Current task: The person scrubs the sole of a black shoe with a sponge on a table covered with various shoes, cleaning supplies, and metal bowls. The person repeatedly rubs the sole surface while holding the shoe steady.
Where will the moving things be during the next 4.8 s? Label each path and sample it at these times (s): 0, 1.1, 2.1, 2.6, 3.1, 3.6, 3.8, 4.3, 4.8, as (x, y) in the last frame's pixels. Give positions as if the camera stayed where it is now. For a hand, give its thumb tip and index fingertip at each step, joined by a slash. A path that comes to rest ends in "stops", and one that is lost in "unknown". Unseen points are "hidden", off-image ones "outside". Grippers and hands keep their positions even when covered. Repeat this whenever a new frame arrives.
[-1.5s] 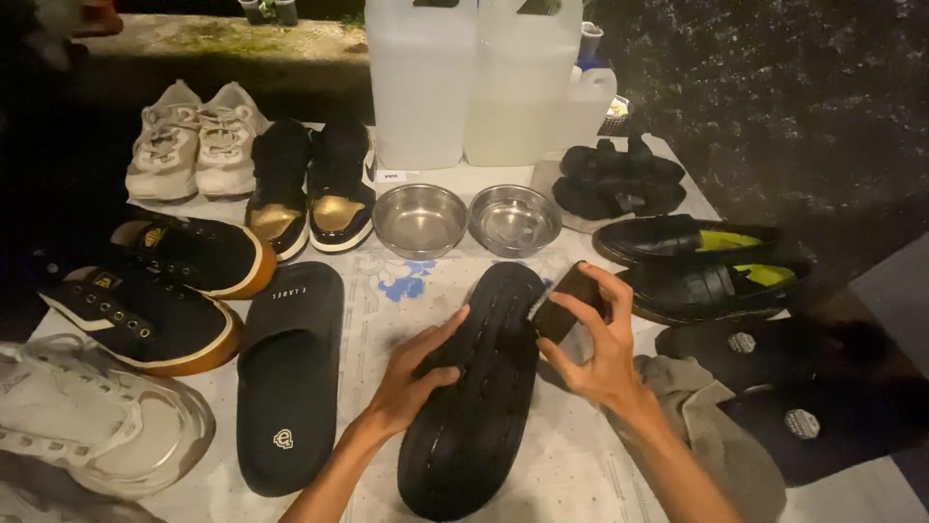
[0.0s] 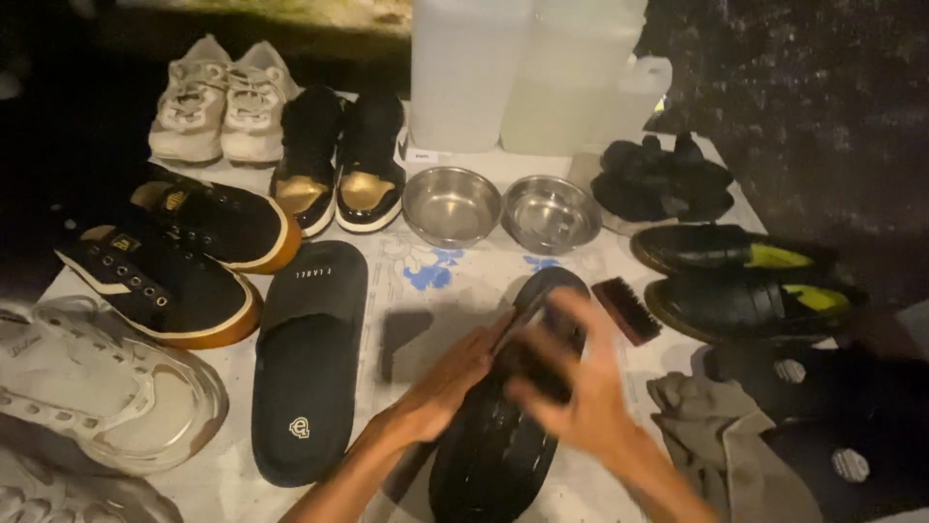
black slide sandal: (505, 407) (521, 393) (523, 390) (523, 388) (522, 398) (525, 409) stops
dark brown scrub brush with pale bristles: (544, 349) (558, 328) (553, 254) (551, 251) (537, 298) (539, 305) (536, 329) (521, 393) (531, 373)
left hand: (489, 357)/(513, 313) (494, 374)/(496, 313) (498, 371)/(496, 311) (497, 367)/(495, 308) (491, 361)/(504, 305) (465, 360)/(503, 305) (464, 359)/(499, 313) (459, 366)/(502, 311) (477, 347)/(503, 303)
right hand: (509, 387)/(526, 324) (515, 327)/(538, 290) (527, 284)/(523, 247) (528, 296)/(511, 250) (524, 353)/(501, 309) (517, 351)/(502, 302) (529, 383)/(501, 341) (500, 465)/(474, 414) (506, 423)/(496, 375)

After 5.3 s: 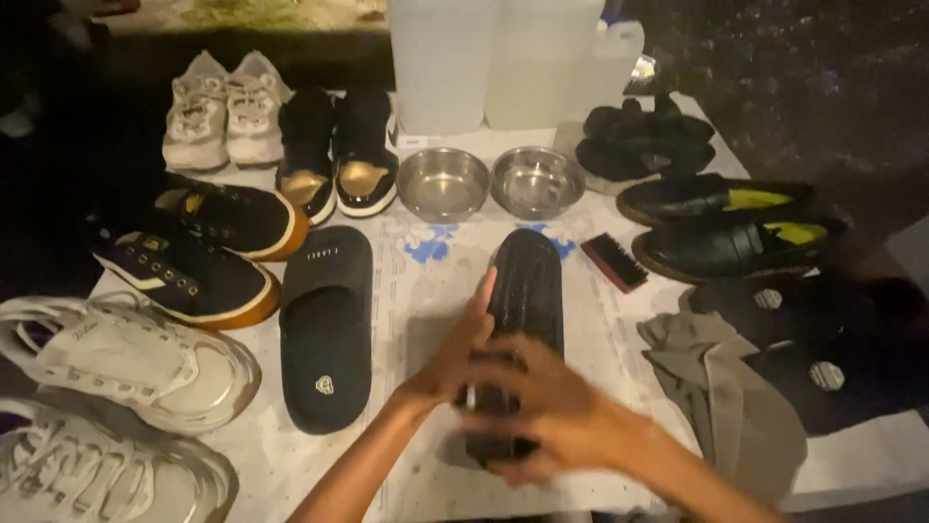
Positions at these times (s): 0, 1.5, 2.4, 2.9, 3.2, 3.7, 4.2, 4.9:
dark brown scrub brush with pale bristles: (496, 407) (519, 406) (550, 238) (542, 237) (534, 242) (538, 258) (552, 225) (544, 229)
right hand: (487, 476)/(456, 429) (502, 460)/(484, 410) (523, 262)/(520, 227) (523, 278)/(507, 237) (516, 283)/(503, 242) (527, 295)/(506, 258) (531, 245)/(531, 209) (526, 251)/(517, 215)

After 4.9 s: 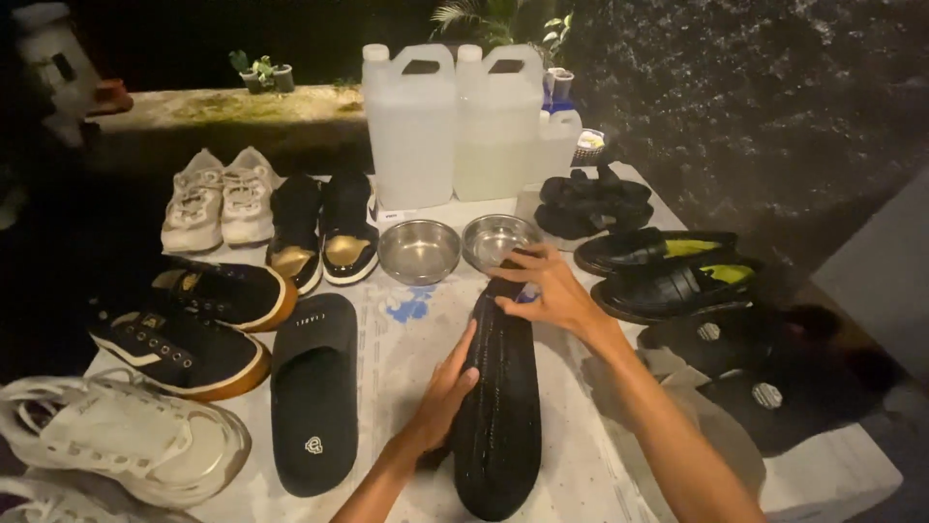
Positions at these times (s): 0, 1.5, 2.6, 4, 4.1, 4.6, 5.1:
dark brown scrub brush with pale bristles: (511, 282) (509, 316) (520, 306) (516, 418) (511, 430) (470, 478) (454, 449)
right hand: (497, 303)/(487, 272) (492, 341)/(485, 303) (505, 326)/(496, 294) (490, 447)/(491, 398) (488, 474)/(512, 385) outside/(434, 484) (443, 501)/(423, 456)

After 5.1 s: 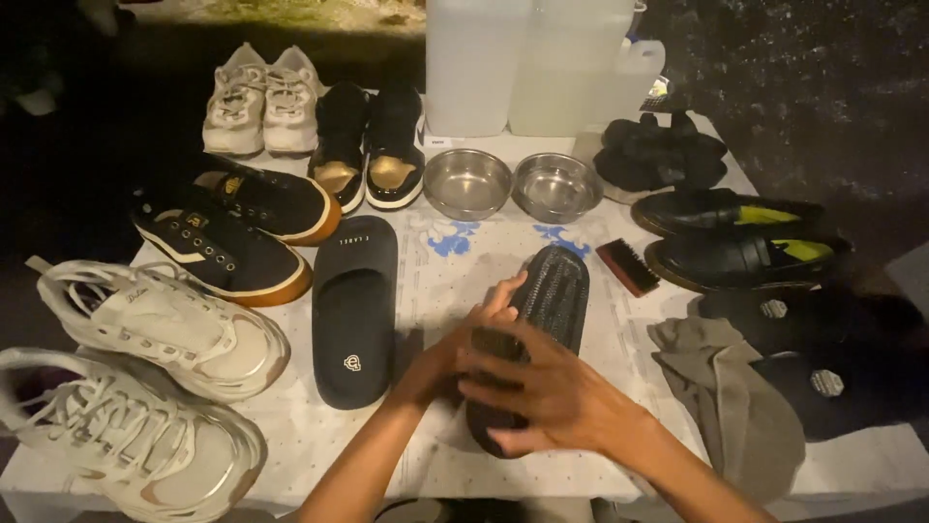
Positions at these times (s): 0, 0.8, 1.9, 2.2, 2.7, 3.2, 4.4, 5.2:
black slide sandal: (533, 346) (527, 346) (523, 346) (522, 348) (518, 349) (512, 355) (514, 351) (518, 350)
dark brown scrub brush with pale bristles: (498, 385) (522, 427) (518, 417) (564, 417) (559, 417) (574, 366) (561, 327) (570, 388)
right hand: (484, 432)/(464, 387) (505, 485)/(489, 428) (482, 446)/(502, 414) (531, 445)/(551, 411) (527, 464)/(551, 405) (540, 394)/(558, 342) (529, 366)/(531, 321) (545, 425)/(549, 373)

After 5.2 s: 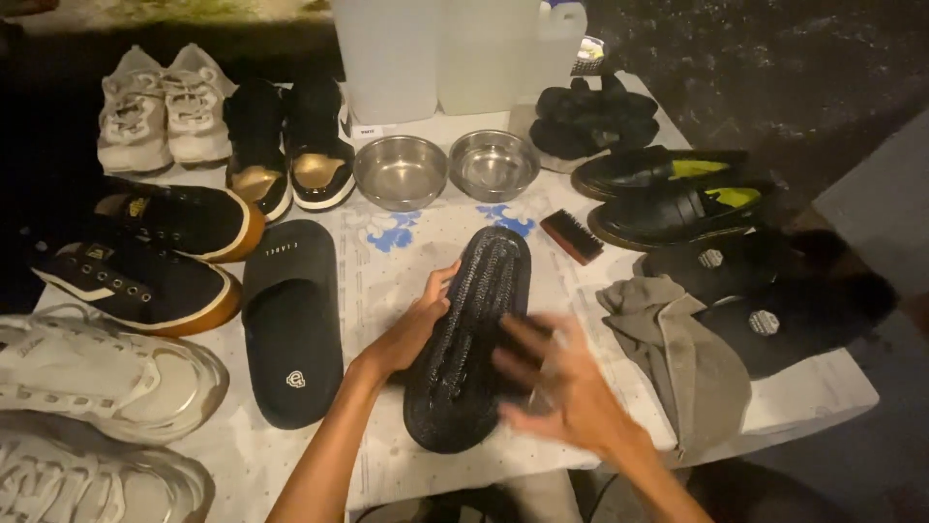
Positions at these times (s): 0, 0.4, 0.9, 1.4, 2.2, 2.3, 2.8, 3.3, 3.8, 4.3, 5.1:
dark brown scrub brush with pale bristles: (523, 369) (516, 376) (533, 336) (536, 277) (537, 248) (527, 223) (544, 231) (543, 257) (531, 239) (527, 262) (523, 281)
left hand: (450, 293)/(463, 264) (449, 296)/(466, 264) (451, 296)/(467, 262) (458, 291)/(469, 260) (452, 299)/(466, 266) (454, 296)/(466, 261) (453, 296)/(464, 262) (452, 297)/(465, 263) (432, 302)/(451, 266) (437, 293)/(446, 266) (436, 293)/(448, 262)
right hand: (500, 410)/(502, 357) (497, 433)/(491, 370) (520, 380)/(511, 335) (519, 310)/(516, 263) (514, 268)/(519, 223) (502, 232)/(514, 199) (522, 234)/(521, 217) (526, 285)/(528, 241) (514, 264)/(518, 218) (509, 298)/(514, 245) (506, 322)/(510, 266)

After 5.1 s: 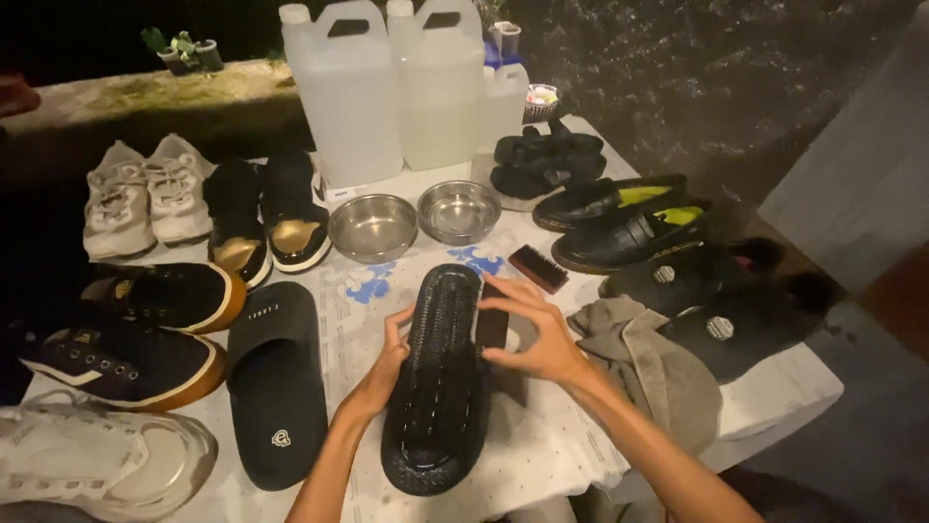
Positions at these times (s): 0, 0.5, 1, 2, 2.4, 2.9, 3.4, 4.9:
dark brown scrub brush with pale bristles: (492, 317) (496, 332) (488, 388) (471, 456) (468, 455) (490, 418) (478, 418) (497, 392)
right hand: (480, 358)/(478, 305) (481, 369)/(481, 317) (471, 431)/(476, 379) (448, 507)/(459, 454) (444, 508)/(462, 453) (473, 461)/(507, 383) (448, 467)/(463, 402) (478, 427)/(505, 362)

